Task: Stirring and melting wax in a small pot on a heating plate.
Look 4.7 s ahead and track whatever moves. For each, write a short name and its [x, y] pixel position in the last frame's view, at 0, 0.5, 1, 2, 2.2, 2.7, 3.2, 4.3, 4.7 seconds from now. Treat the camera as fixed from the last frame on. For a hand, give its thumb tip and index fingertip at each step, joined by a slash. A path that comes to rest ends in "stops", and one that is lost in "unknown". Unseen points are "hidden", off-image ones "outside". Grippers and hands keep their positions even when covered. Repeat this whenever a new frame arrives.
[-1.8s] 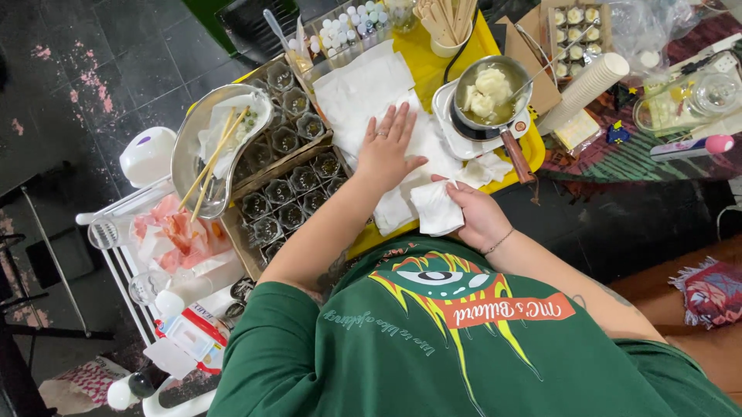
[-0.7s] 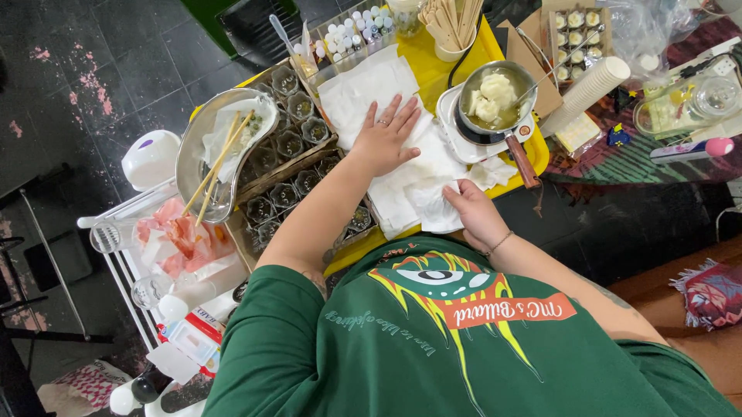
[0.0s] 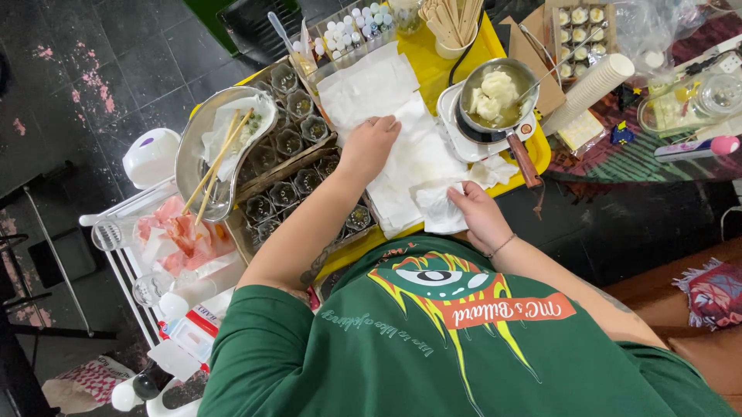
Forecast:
white paper tissue: [439, 207] [440, 207] [442, 208] [433, 195] [417, 170] [366, 111] [360, 123] [368, 131] [368, 131]
left hand: [386, 140]/[398, 122] [409, 154]/[411, 133] [429, 160]/[414, 118] [417, 167]/[403, 137] [411, 175]/[398, 146] [393, 128]/[384, 103] [388, 135]/[384, 125] [404, 151]/[382, 117] [402, 154]/[374, 114]
right hand: [451, 191]/[444, 186] [451, 190]/[444, 185] [452, 189]/[445, 185] [444, 179]/[434, 174] [433, 169]/[435, 156] [455, 215]/[445, 209] [475, 225]/[463, 220] [475, 227]/[467, 225] [478, 226]/[469, 224]

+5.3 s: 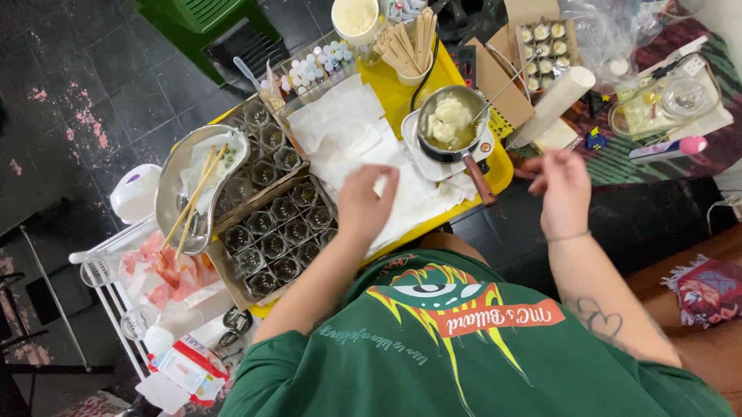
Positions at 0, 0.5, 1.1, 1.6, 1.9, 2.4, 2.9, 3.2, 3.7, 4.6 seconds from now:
small steel saucepan with wooden handle: [452, 122] [446, 127] [446, 132] [449, 140] [452, 145] [448, 143] [451, 146] [453, 150] [456, 146] [450, 155]
long metal stirring spoon: [492, 103] [495, 104] [504, 145] [485, 142] [489, 140] [490, 163] [475, 148] [430, 144] [475, 115] hidden
left hand: [397, 175]/[391, 173] [459, 177]/[474, 184] [437, 186]/[425, 191] [433, 196]/[421, 194] [428, 198]/[418, 197] [422, 198]/[412, 198] [425, 198]/[413, 196] stops
right hand: [550, 157]/[547, 154] [517, 70]/[509, 80] [499, 145]/[497, 144] [476, 129]/[477, 136] [486, 122]/[486, 127] [492, 150]/[493, 153] [475, 117]/[471, 124] [405, 124]/[406, 129] [479, 57]/[478, 68] [415, 176]/[401, 177]

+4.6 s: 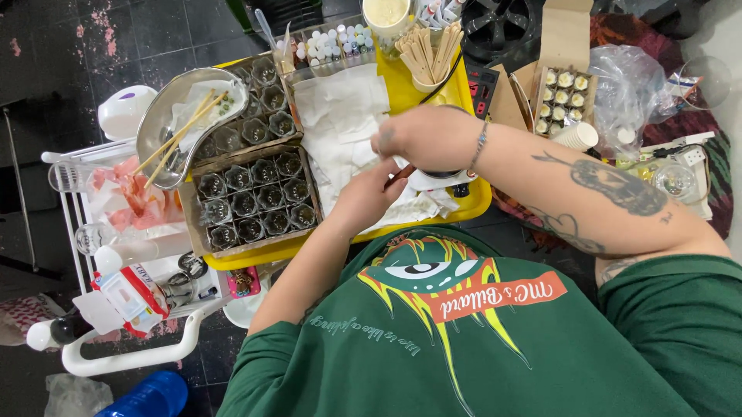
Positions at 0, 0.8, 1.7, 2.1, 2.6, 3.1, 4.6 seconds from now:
long metal stirring spoon: hidden [467, 122] [474, 129] [475, 151] [451, 145] [475, 138] [468, 144]
right hand: [399, 156]/[386, 153] [479, 113]/[474, 117] [490, 129]/[490, 131] [498, 163]/[489, 160] [454, 148]/[454, 147] [483, 135]/[481, 135] [478, 137]/[479, 139]

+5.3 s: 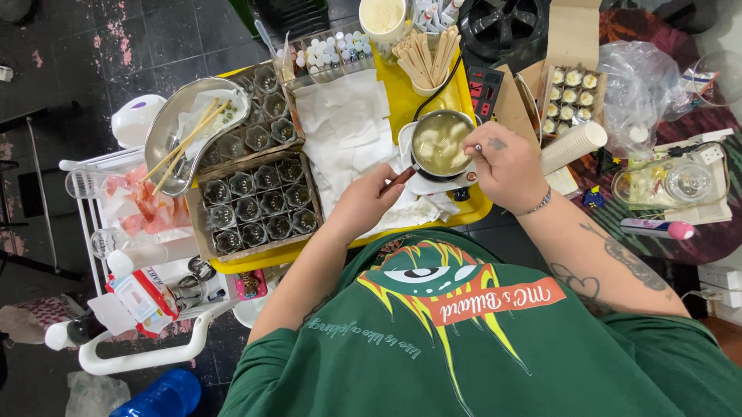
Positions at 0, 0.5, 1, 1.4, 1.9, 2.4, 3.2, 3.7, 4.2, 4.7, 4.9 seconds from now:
long metal stirring spoon: [461, 153] [452, 145] [468, 147] [454, 146] [467, 150] [457, 145] [450, 151] [455, 134] [452, 149] [446, 151] [447, 139]
right hand: [472, 146]/[471, 147] [463, 152]/[460, 153] [477, 135]/[472, 149] [469, 158]/[462, 154] [476, 142]/[472, 151] [470, 156]/[464, 153] [453, 148]/[451, 154] [463, 139]/[459, 138] [463, 140]/[456, 150] [451, 156]/[446, 155] [453, 146]/[450, 144]

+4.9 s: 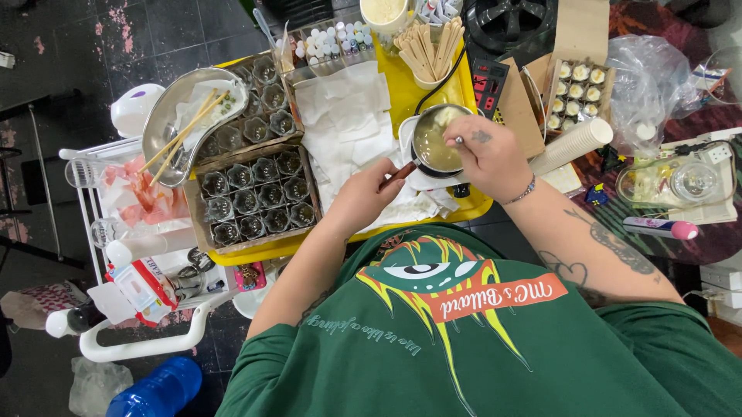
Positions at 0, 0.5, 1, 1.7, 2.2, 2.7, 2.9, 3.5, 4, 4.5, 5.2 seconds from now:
small steel saucepan with wooden handle: [445, 139] [446, 139] [447, 139] [448, 139] [443, 139] [444, 140] [443, 139] [442, 139] [440, 137] [434, 134] [431, 132]
long metal stirring spoon: [449, 134] [469, 128] [474, 111] [461, 157] [441, 129] [461, 127] [467, 141] [437, 130] [459, 144] [436, 121] [433, 133]
right hand: [455, 141]/[452, 139] [475, 121]/[473, 128] [490, 95]/[486, 102] [461, 159]/[461, 165] [454, 125]/[450, 125] [472, 124]/[472, 120] [469, 135]/[471, 134] [448, 127]/[441, 125] [462, 133]/[460, 134] [451, 112]/[439, 113] [435, 132]/[428, 129]

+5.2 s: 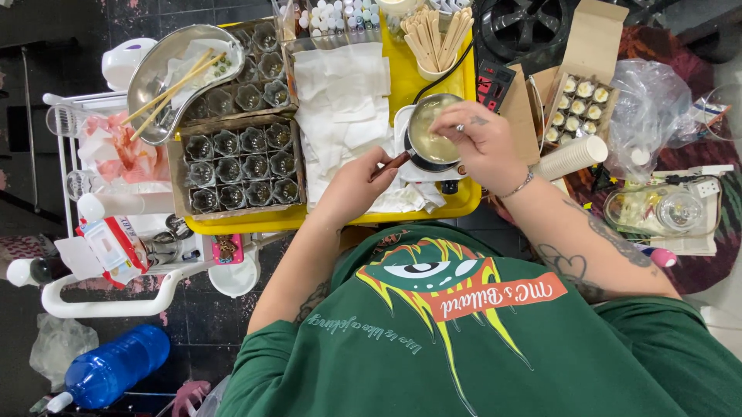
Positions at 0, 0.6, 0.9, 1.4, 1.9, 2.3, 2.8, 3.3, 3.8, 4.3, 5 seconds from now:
small steel saucepan with wooden handle: [439, 131] [442, 133] [440, 133] [441, 132] [441, 135] [443, 137] [446, 140] stops
long metal stirring spoon: [443, 132] [456, 143] [456, 119] [451, 139] [458, 114] [444, 137] [471, 112] [442, 137] [461, 149] [461, 126] [441, 152]
right hand: [445, 131]/[439, 127] [455, 145]/[447, 147] [458, 120]/[452, 119] [454, 133]/[446, 140] [467, 116]/[461, 114] [448, 135]/[441, 137] [480, 119]/[469, 105] [444, 138]/[436, 133] [460, 146]/[455, 150] [471, 132]/[461, 126] [449, 155]/[430, 142]

